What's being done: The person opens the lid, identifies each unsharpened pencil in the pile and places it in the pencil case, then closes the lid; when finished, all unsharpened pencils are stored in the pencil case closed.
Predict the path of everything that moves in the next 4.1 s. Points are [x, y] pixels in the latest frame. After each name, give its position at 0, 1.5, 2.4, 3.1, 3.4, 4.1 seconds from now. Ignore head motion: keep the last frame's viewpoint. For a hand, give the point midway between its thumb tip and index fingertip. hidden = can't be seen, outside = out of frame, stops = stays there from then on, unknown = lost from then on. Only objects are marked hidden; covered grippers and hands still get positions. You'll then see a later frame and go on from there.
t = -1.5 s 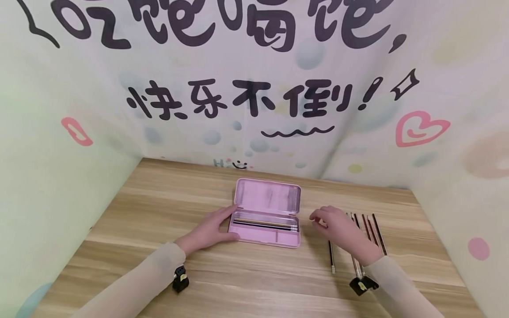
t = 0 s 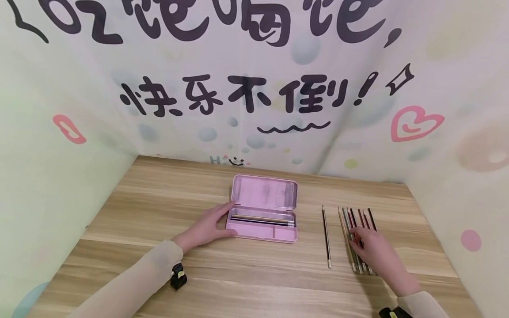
light blue pencil: [351, 238] [346, 238] [343, 239] [346, 231] [335, 220] [285, 210]
tan wooden pencil: [346, 239] [341, 238] [336, 235] stops
right hand: [348, 238] [344, 239] [340, 240] [344, 235] [334, 225] [294, 214]

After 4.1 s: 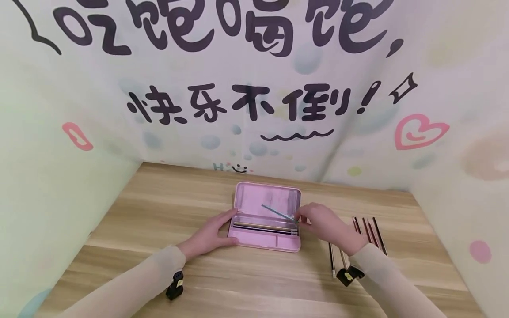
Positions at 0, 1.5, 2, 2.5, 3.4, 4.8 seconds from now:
light blue pencil: [288, 218] [263, 222] stops
right hand: [297, 222] [271, 225] [270, 224] [271, 223] [271, 223] [285, 225]

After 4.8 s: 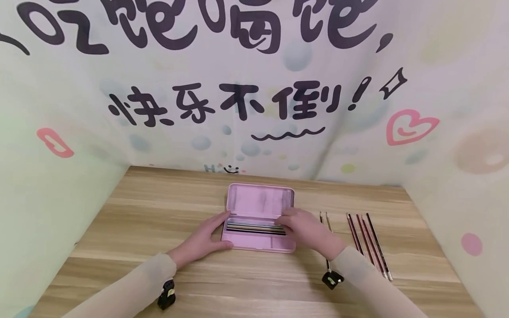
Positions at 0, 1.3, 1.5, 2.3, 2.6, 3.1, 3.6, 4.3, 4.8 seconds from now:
dark navy pencil: [360, 245] [360, 245] [360, 245] [359, 247] [359, 247] [358, 245] [353, 236] [323, 218] [292, 215]
right hand: [280, 226] [352, 242] [357, 245] [357, 248] [358, 249] [358, 248] [352, 240] [323, 221] [299, 220]

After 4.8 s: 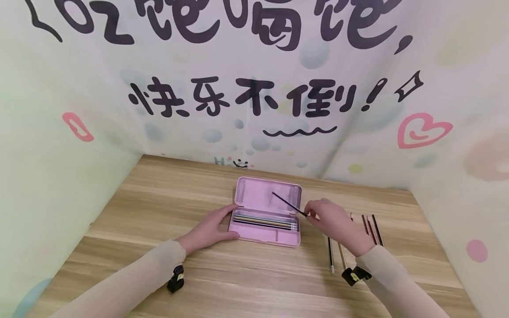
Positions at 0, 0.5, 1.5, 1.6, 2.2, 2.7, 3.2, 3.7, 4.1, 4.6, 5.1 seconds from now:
dark navy pencil: [299, 210] [279, 215] [264, 218] stops
right hand: [306, 216] [289, 216] [273, 216] [272, 216] [276, 218] [298, 221] [332, 229] [363, 239] [367, 246] [368, 248] [368, 251]

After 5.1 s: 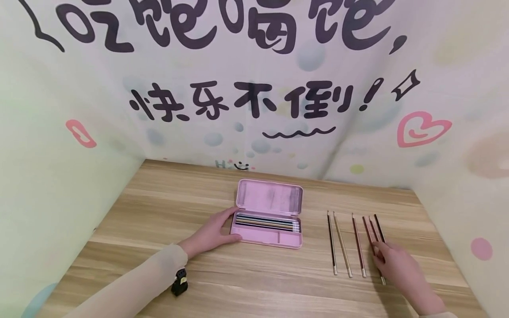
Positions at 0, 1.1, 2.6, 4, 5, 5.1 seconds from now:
red pencil: [374, 250] [364, 248] [318, 213] [268, 216] stops
right hand: [371, 251] [363, 253] [324, 220] [284, 216] [275, 214] [276, 215]

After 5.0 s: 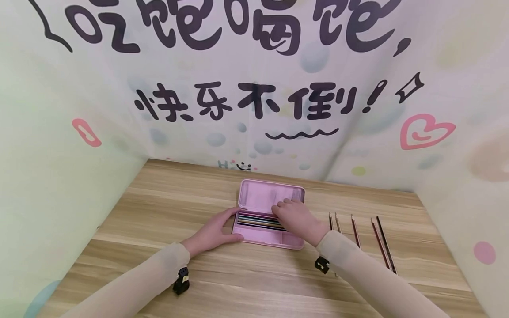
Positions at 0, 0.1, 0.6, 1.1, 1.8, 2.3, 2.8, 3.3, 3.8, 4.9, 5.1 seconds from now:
right hand: [277, 215] [278, 215] [281, 216] [296, 218] [336, 224] [362, 230] [383, 240] [386, 247] [388, 250] [394, 255] [393, 253]

